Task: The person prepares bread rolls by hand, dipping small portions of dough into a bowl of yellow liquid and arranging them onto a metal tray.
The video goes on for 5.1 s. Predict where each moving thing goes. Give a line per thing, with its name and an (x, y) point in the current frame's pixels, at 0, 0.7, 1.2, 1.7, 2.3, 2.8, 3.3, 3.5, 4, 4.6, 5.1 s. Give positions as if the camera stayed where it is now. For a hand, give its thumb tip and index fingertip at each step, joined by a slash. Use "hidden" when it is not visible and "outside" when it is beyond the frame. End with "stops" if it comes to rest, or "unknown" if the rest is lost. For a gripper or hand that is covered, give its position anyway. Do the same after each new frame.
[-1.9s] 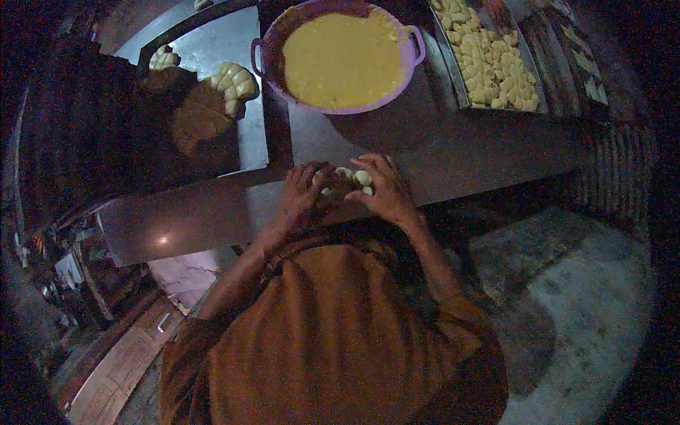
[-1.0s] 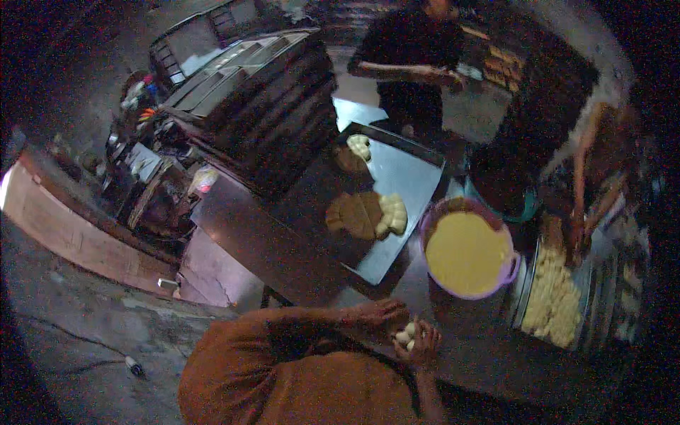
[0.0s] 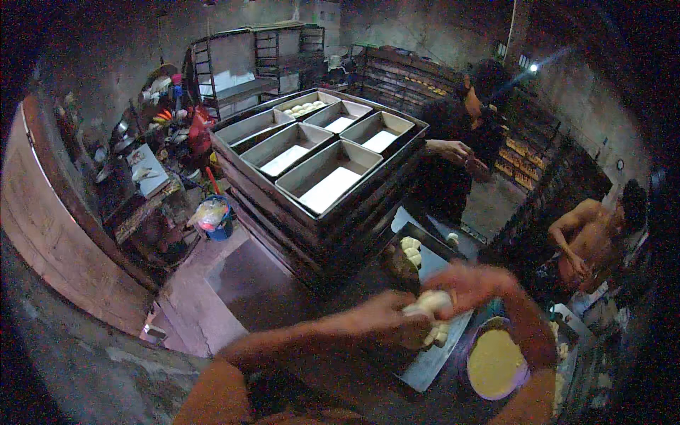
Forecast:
bunch of dough balls: (429, 305) (322, 180) (307, 188) hidden hidden hidden hidden hidden hidden hidden hidden
small dough piece: hidden hidden hidden hidden hidden (418, 388) (473, 365) (491, 355) (528, 330) (494, 316) (505, 314)
left hand: (424, 319)/(418, 319) (312, 196)/(303, 180) (303, 180)/(303, 159) (331, 364)/(333, 352) (348, 348)/(349, 338) (415, 395)/(413, 389) (455, 413)/(461, 402) outside/(469, 419) (427, 382)/(428, 380) (382, 371)/(379, 368) (389, 368)/(389, 365)
right hand: (437, 322)/(424, 301) (329, 191)/(309, 178) (351, 167)/(354, 143) (478, 415)/(480, 411) outside/(481, 424) (418, 400)/(424, 387) (437, 414)/(435, 407) outside/(426, 422) (528, 334)/(530, 324) (497, 315)/(488, 311) (506, 314)/(502, 309)

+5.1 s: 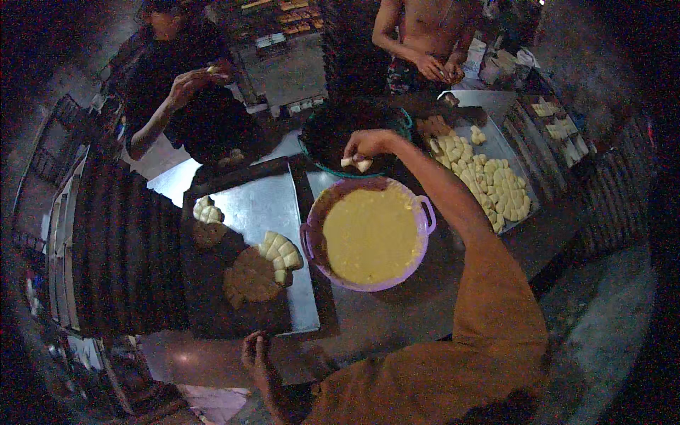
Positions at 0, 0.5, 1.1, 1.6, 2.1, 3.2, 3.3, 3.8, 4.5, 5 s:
small dough piece: (356, 164) (330, 295) (332, 333) (308, 361) (292, 349) (308, 352) (307, 355) (334, 346) (348, 350) (371, 320)
left hand: (260, 339)/(262, 334) (311, 298)/(329, 293) (308, 321)/(329, 322) (306, 361)/(290, 324) (286, 337)/(299, 329) (300, 347)/(307, 341) (305, 355)/(309, 347) (327, 347)/(331, 342) (348, 350)/(334, 330) (257, 315)/(248, 307)
right hand: (355, 163)/(347, 162) (337, 299)/(324, 268) (353, 338)/(341, 327) (323, 353)/(314, 346) (298, 355)/(284, 346) (318, 349)/(309, 343) (318, 352)/(313, 348) (336, 343)/(336, 332) (356, 341)/(355, 338) (376, 327)/(374, 319)

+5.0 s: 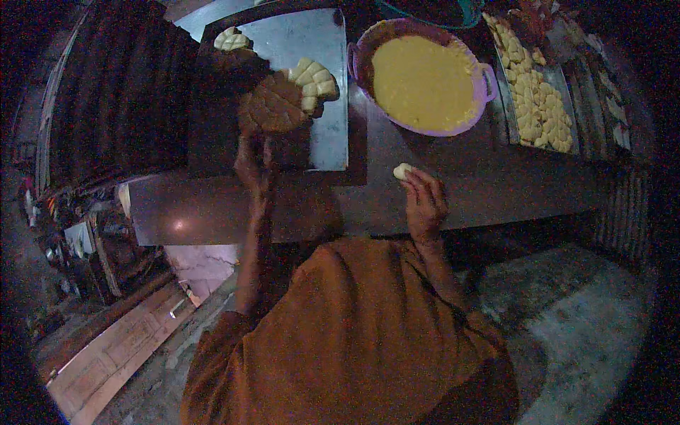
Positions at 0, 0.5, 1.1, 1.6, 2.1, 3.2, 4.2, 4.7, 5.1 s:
small dough piece: hidden (263, 132) (339, 107) (447, 88) (410, 19) (359, 59) (278, 186) (248, 176) (251, 173)
left hand: (267, 142)/(258, 131) (264, 136)/(263, 129) (342, 159)/(330, 145) (410, 162)/(410, 144) (258, 154)/(266, 153) (335, 110)/(361, 110) (303, 175)/(312, 171) (285, 160)/(298, 153) (287, 166)/(294, 148)
right hand: (405, 183)/(407, 171) (366, 175)/(369, 165) (354, 165)/(340, 166) (458, 101)/(443, 86) (416, 27)/(404, 24) (378, 79)/(361, 43) (340, 179)/(333, 162) (292, 183)/(287, 166) (308, 173)/(313, 166)

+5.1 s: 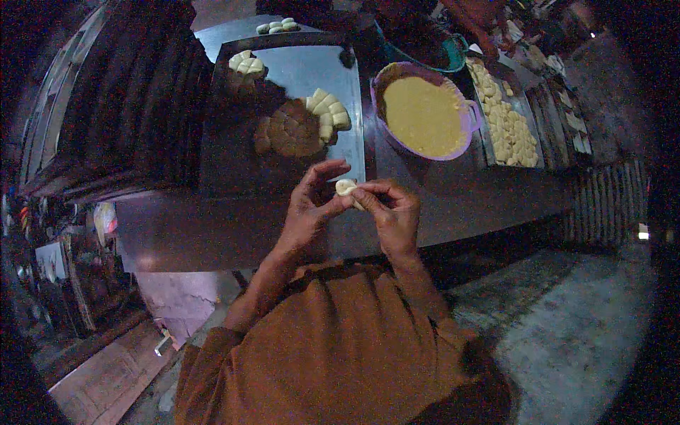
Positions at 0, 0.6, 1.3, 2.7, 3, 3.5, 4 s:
small dough piece: (347, 190) (374, 201) (400, 232) (408, 206) stops
small dough piece: hidden hidden hidden (311, 178) (362, 192) (413, 216) (453, 63)
left hand: (348, 188)/(349, 173) (367, 197)/(370, 192) (396, 230)/(392, 218) (311, 186)/(305, 182) (350, 204)/(339, 192) (440, 223)/(437, 200) (344, 190)/(343, 187)
right hand: (357, 195)/(359, 189) (373, 210)/(375, 198) (398, 236)/(396, 233) (358, 205)/(358, 191) (361, 196)/(363, 183) (410, 224)/(403, 209) (457, 67)/(449, 60)

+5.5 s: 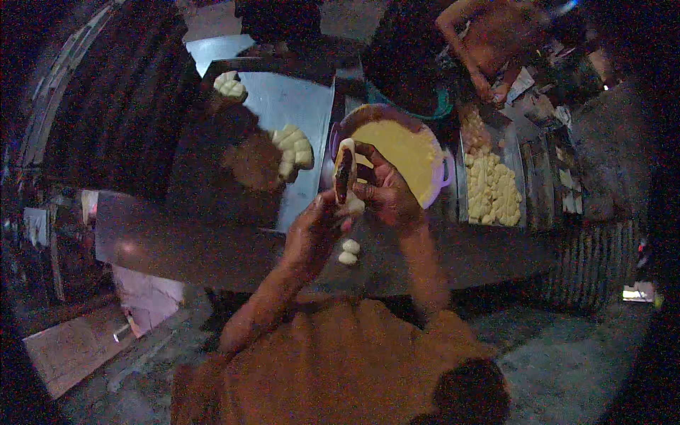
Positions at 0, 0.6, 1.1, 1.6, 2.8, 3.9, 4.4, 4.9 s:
small dough piece: (345, 176) (322, 222) (298, 264) (282, 239) (342, 262) (365, 258) (367, 252) (367, 252)
left hand: (328, 202)/(341, 197) (319, 228)/(318, 220) (291, 243)/(297, 247) (280, 236)/(290, 230) (342, 266)/(342, 263) (311, 233)/(309, 213) (216, 164)/(212, 158) (188, 180)/(190, 172)
right hand: (354, 181)/(348, 143) (340, 248)/(337, 231) (320, 262)/(314, 253) (291, 252)/(291, 239) (346, 262)/(348, 257) (371, 266)/(371, 257) (371, 258)/(379, 248) (320, 252)/(323, 238)

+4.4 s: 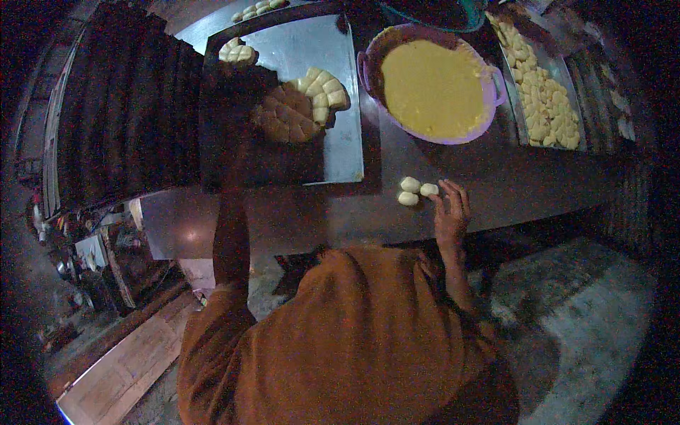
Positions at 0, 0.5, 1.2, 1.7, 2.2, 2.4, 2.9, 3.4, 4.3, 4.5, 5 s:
small dough piece: hidden (218, 149) (340, 99) (455, 76) (422, 30) (428, 32) (419, 16) (392, 136) (337, 210) (320, 208) (341, 190)
left hand: (250, 129)/(244, 124) (219, 151)/(221, 144) (421, 203)/(417, 182) (390, 157)/(391, 145) (273, 173)/(277, 170) (282, 168)/(286, 165) (298, 156)/(302, 152) (368, 146)/(387, 139) (321, 194)/(332, 197) (313, 186)/(329, 187) (328, 193)/(338, 179)
right hand: (435, 197)/(442, 185) (377, 197)/(378, 180) (385, 205)/(382, 188) (460, 79)/(447, 62) (424, 27)/(412, 29) (426, 31)/(412, 34) (418, 16)/(403, 12) (411, 142)/(399, 97) (358, 208)/(350, 197) (340, 207)/(325, 196) (355, 193)/(355, 183)

